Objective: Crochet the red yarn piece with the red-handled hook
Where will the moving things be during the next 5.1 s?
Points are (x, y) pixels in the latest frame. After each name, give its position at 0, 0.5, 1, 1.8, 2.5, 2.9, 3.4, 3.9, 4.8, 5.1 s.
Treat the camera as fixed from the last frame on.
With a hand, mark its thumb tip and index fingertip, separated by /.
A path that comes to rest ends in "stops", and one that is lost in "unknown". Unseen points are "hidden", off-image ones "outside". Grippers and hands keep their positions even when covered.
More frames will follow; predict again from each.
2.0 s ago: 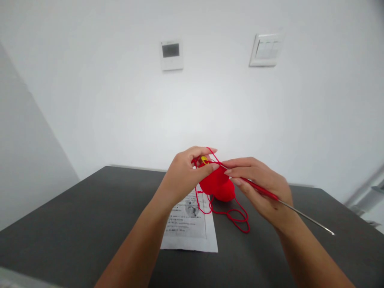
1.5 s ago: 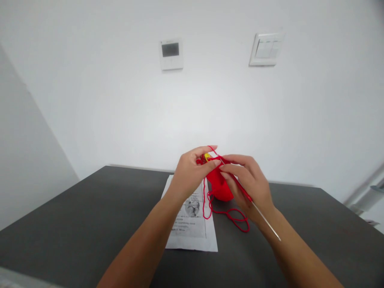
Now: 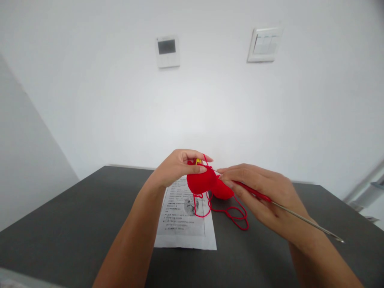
red-handled crochet hook: (259, 195) (270, 183) (261, 190) (260, 184) (273, 183) (272, 190) (273, 193) (272, 191) (270, 179) (272, 179)
red crochet piece with yellow stitch marker: (201, 179) (203, 187) (209, 178) (209, 183) (192, 184) (187, 184) (185, 186) (197, 186) (205, 183) (211, 185)
left hand: (209, 170)/(212, 162) (210, 176)/(208, 177) (214, 170)/(219, 162) (219, 169)/(226, 162) (207, 175)/(211, 165) (202, 176)/(207, 168) (199, 180)/(206, 174) (211, 176)/(206, 173) (209, 167)/(210, 160) (212, 172)/(216, 157)
right hand: (233, 185)/(217, 183) (232, 178)/(223, 180) (230, 179)/(216, 176) (228, 173)/(216, 174) (233, 175)/(225, 173) (234, 186)/(222, 186) (238, 190)/(223, 192) (231, 180)/(220, 179) (237, 171)/(226, 173) (240, 171)/(230, 174)

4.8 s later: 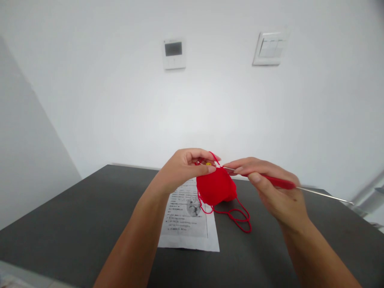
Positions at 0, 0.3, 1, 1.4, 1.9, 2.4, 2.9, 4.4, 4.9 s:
red-handled crochet hook: (281, 183) (283, 183) (280, 195) (271, 200) (249, 193) (276, 179) (274, 190) (282, 194) (284, 198)
red crochet piece with yellow stitch marker: (214, 186) (220, 188) (218, 189) (219, 181) (220, 178) (210, 181) (214, 188) (205, 190) (194, 188)
left hand: (218, 169)/(218, 163) (221, 174)/(224, 160) (217, 179)/(226, 165) (224, 167)/(221, 151) (222, 164)/(222, 149) (214, 171)/(218, 161) (221, 179)/(226, 155) (219, 183)/(230, 161) (208, 183)/(222, 167)
right hand: (247, 175)/(236, 176) (250, 174)/(240, 177) (242, 186)/(231, 193) (239, 183)/(226, 178) (228, 174)/(220, 167) (241, 174)/(231, 174) (239, 185)/(225, 184) (244, 185)/(233, 184) (245, 190)/(234, 189)

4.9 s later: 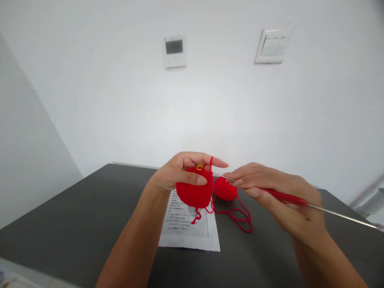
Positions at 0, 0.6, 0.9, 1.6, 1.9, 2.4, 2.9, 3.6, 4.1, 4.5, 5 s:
red-handled crochet hook: (288, 198) (294, 200) (290, 204) (295, 205) (299, 199) (283, 197) (285, 188) (287, 186) (278, 197) (273, 209) (252, 189)
red crochet piece with yellow stitch marker: (194, 188) (194, 186) (193, 184) (194, 186) (199, 189) (206, 185) (214, 182) (215, 185) (219, 174) (222, 184) (219, 177)
left hand: (209, 182)/(223, 166) (206, 184)/(221, 172) (205, 182)/(218, 170) (206, 183)/(213, 178) (211, 189)/(215, 184) (221, 182)/(223, 171) (224, 172)/(227, 163) (217, 176)/(224, 171) (227, 174)/(227, 159) (229, 171)/(231, 157) (220, 162)/(221, 150)
right hand: (247, 190)/(236, 189) (249, 196)/(234, 196) (247, 198)/(231, 199) (250, 200)/(232, 201) (255, 198)/(244, 199) (238, 187)/(231, 186) (243, 180)/(237, 180) (246, 181)/(239, 182) (242, 182)/(230, 180) (237, 186)/(228, 187) (229, 175)/(222, 169)

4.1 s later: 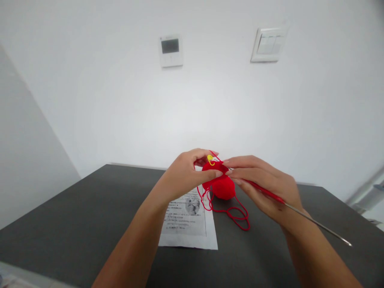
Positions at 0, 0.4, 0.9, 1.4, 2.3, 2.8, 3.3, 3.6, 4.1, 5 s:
red-handled crochet hook: (271, 194) (265, 206) (246, 187) (276, 175) (262, 186) (266, 182) (267, 197) (272, 200) (272, 203) (273, 210)
red crochet piece with yellow stitch marker: (214, 173) (217, 183) (215, 176) (211, 183) (218, 170) (218, 182) (206, 179) (195, 177) (189, 184) (188, 186)
left hand: (222, 172)/(222, 158) (223, 169)/(226, 156) (215, 161)/(217, 149) (217, 172)/(220, 168) (217, 163)/(222, 150) (223, 174)/(229, 162) (220, 173)/(222, 163) (211, 174)/(214, 165) (203, 182)/(206, 177) (201, 187)/(203, 184)
right hand: (237, 181)/(224, 178) (231, 184)/(222, 185) (224, 173)/(216, 167) (238, 173)/(232, 173) (233, 172)/(222, 167) (231, 171)/(222, 171) (232, 182)/(218, 177) (232, 185)/(218, 182) (232, 195)/(216, 193) (235, 199)/(217, 201)

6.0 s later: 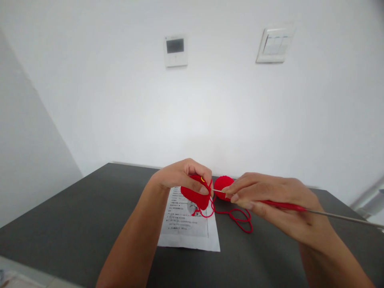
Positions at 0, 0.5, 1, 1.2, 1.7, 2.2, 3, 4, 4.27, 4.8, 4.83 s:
red-handled crochet hook: (287, 206) (276, 206) (272, 209) (275, 198) (282, 185) (288, 180) (300, 189) (273, 196) (274, 201) (255, 191) (259, 188)
red crochet piece with yellow stitch marker: (196, 191) (200, 185) (205, 189) (207, 185) (213, 181) (211, 185) (215, 189) (218, 187) (222, 181) (220, 172) (219, 171)
left hand: (209, 195)/(207, 194) (216, 181)/(207, 177) (220, 185)/(216, 180) (220, 181)/(218, 177) (219, 172)/(222, 164) (219, 174)/(225, 163) (221, 178)/(229, 164) (227, 179)/(230, 162) (230, 171)/(226, 151) (224, 162)/(222, 147) (223, 162)/(221, 147)
right hand: (247, 205)/(230, 209) (236, 192)/(223, 190) (235, 192)/(220, 187) (236, 185)/(225, 182) (243, 176)/(235, 177) (254, 172)/(249, 174) (255, 182)/(252, 186) (237, 186)/(229, 189) (239, 183)/(229, 180) (233, 174)/(226, 170) (234, 174)/(227, 170)

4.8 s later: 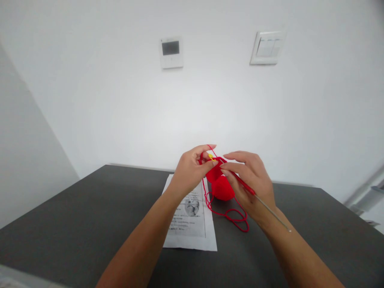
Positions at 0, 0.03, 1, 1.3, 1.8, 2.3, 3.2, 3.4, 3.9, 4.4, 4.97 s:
red-handled crochet hook: (248, 188) (251, 185) (274, 189) (270, 192) (270, 192) (280, 180) (271, 185) (272, 180) (283, 192) (285, 189) (290, 186)
red crochet piece with yellow stitch marker: (215, 170) (214, 170) (213, 185) (208, 176) (225, 166) (220, 176) (214, 176) (212, 188) (198, 182) (194, 184) (199, 186)
left hand: (219, 161)/(217, 146) (217, 161)/(216, 146) (216, 175)/(222, 162) (217, 170)/(221, 158) (228, 160)/(232, 148) (227, 162)/(228, 150) (219, 167)/(230, 154) (221, 177)/(233, 161) (212, 176)/(221, 156) (209, 180)/(224, 165) (216, 184)/(224, 171)
right hand: (226, 173)/(219, 169) (228, 172)/(221, 168) (236, 180)/(228, 179) (235, 181)/(223, 178) (240, 171)/(234, 165) (245, 168)/(236, 165) (239, 170)/(230, 170) (237, 174)/(230, 176) (242, 180)/(234, 179) (245, 181)/(238, 183) (251, 183)/(242, 183)

